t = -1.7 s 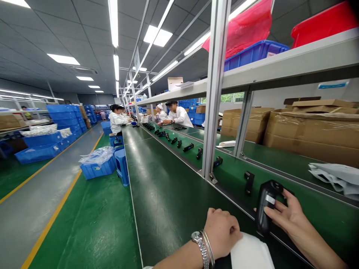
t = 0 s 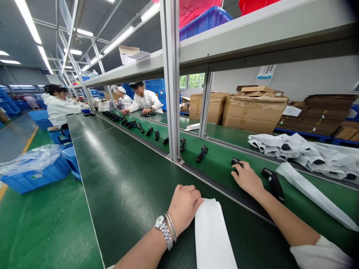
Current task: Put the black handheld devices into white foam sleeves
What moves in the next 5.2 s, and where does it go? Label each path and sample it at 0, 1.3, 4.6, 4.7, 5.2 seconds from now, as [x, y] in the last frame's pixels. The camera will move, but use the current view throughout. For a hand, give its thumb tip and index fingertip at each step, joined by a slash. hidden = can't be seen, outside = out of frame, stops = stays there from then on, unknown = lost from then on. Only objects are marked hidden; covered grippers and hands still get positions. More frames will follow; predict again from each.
left hand: [202, 198]/[198, 207] [195, 189]/[194, 193] unknown

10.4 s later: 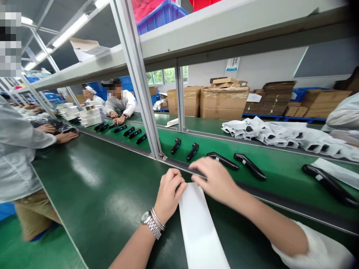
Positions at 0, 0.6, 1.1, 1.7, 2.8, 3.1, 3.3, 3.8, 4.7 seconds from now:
black handheld device: [223, 160] [204, 163] [193, 174] [200, 171] hidden hidden hidden hidden hidden
white foam sleeve: [201, 228] [203, 223] [201, 223] [201, 231] [337, 172] stops
black handheld device: [192, 152] [192, 152] [192, 152] [192, 152] [192, 152] [247, 162] [233, 157] [208, 166] hidden
left hand: [185, 183]/[185, 189] [194, 189]/[192, 193] [188, 186]/[190, 190] [196, 193]/[192, 198] [186, 187]/[183, 197] [184, 197]/[180, 200] [184, 191]/[181, 200] [186, 192]/[185, 199] [187, 181]/[186, 187]
right hand: [197, 182]/[193, 175] [202, 161]/[210, 142] [193, 175]/[193, 161] [201, 166]/[203, 150] [260, 159]/[262, 155] [241, 159]/[244, 152] [235, 153]/[241, 146] [208, 160]/[215, 150] [191, 190]/[189, 197]

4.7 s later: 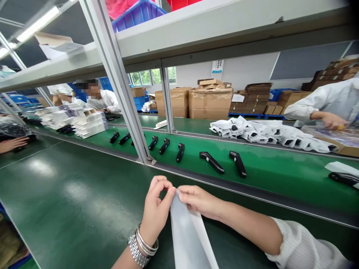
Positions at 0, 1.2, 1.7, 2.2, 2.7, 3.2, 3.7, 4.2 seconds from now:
white foam sleeve: [188, 233] [296, 169] [296, 169] hidden hidden hidden hidden hidden
black handheld device: [212, 161] [195, 166] hidden hidden hidden hidden hidden hidden
white foam sleeve: hidden [176, 238] [167, 235] [231, 168] stops
black handheld device: [164, 146] [164, 146] [164, 146] [164, 146] [168, 160] [136, 203] hidden hidden
white foam sleeve: hidden hidden hidden [188, 232] [177, 228] [169, 233] [206, 169] [210, 179]
black handheld device: hidden hidden [143, 148] [143, 148] [143, 148] [143, 148] [143, 148] [173, 146]
white foam sleeve: hidden hidden hidden hidden hidden hidden [184, 227] [176, 216]
left hand: [173, 188]/[173, 194] [180, 199]/[178, 202] [168, 185]/[169, 190] [172, 201]/[173, 205] [171, 196]/[172, 200] [172, 193]/[172, 197] [171, 199]/[166, 198] [168, 194]/[171, 198]
right hand: [177, 197]/[177, 205] [193, 166]/[203, 147] [177, 193]/[174, 200] [200, 154]/[200, 150] [188, 155]/[194, 144] [175, 185]/[170, 183] [205, 145]/[205, 148] [175, 149]/[176, 149]

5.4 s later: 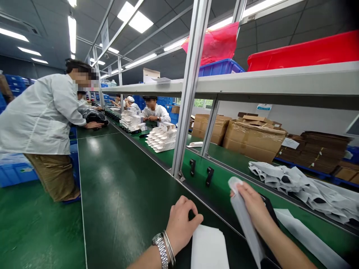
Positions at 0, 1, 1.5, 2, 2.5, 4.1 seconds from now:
white foam sleeve: [246, 220] [253, 215] stops
black handheld device: [209, 176] [215, 184] [214, 206] [228, 197] [227, 201] hidden
white foam sleeve: [209, 248] [205, 247] [208, 255] [210, 255] [211, 256] [268, 218]
left hand: [200, 217]/[197, 218] [206, 226]/[201, 226] [216, 235]/[214, 235] [216, 227]/[217, 230] [217, 228]/[216, 231] [199, 226]/[199, 230]
right hand: [235, 184]/[232, 188] [213, 185]/[221, 174] [216, 201]/[218, 188] [233, 190]/[236, 181] [229, 193]/[233, 181] unknown

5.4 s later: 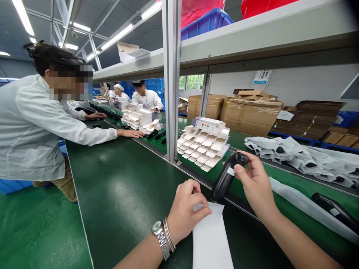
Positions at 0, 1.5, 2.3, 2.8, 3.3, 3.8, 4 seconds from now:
white foam sleeve: [211, 238] [290, 187] [290, 187] hidden hidden hidden hidden
left hand: [209, 210]/[207, 210] [193, 202]/[197, 195] [196, 205]/[199, 198] [195, 207]/[199, 198] [197, 208]/[201, 201] [197, 206]/[200, 202] [199, 204]/[195, 204]
right hand: [236, 164]/[237, 153] [207, 191]/[203, 196] [207, 192]/[203, 196] [206, 192]/[201, 195] [206, 192]/[202, 195] [212, 193]/[206, 195] [213, 192]/[208, 193]

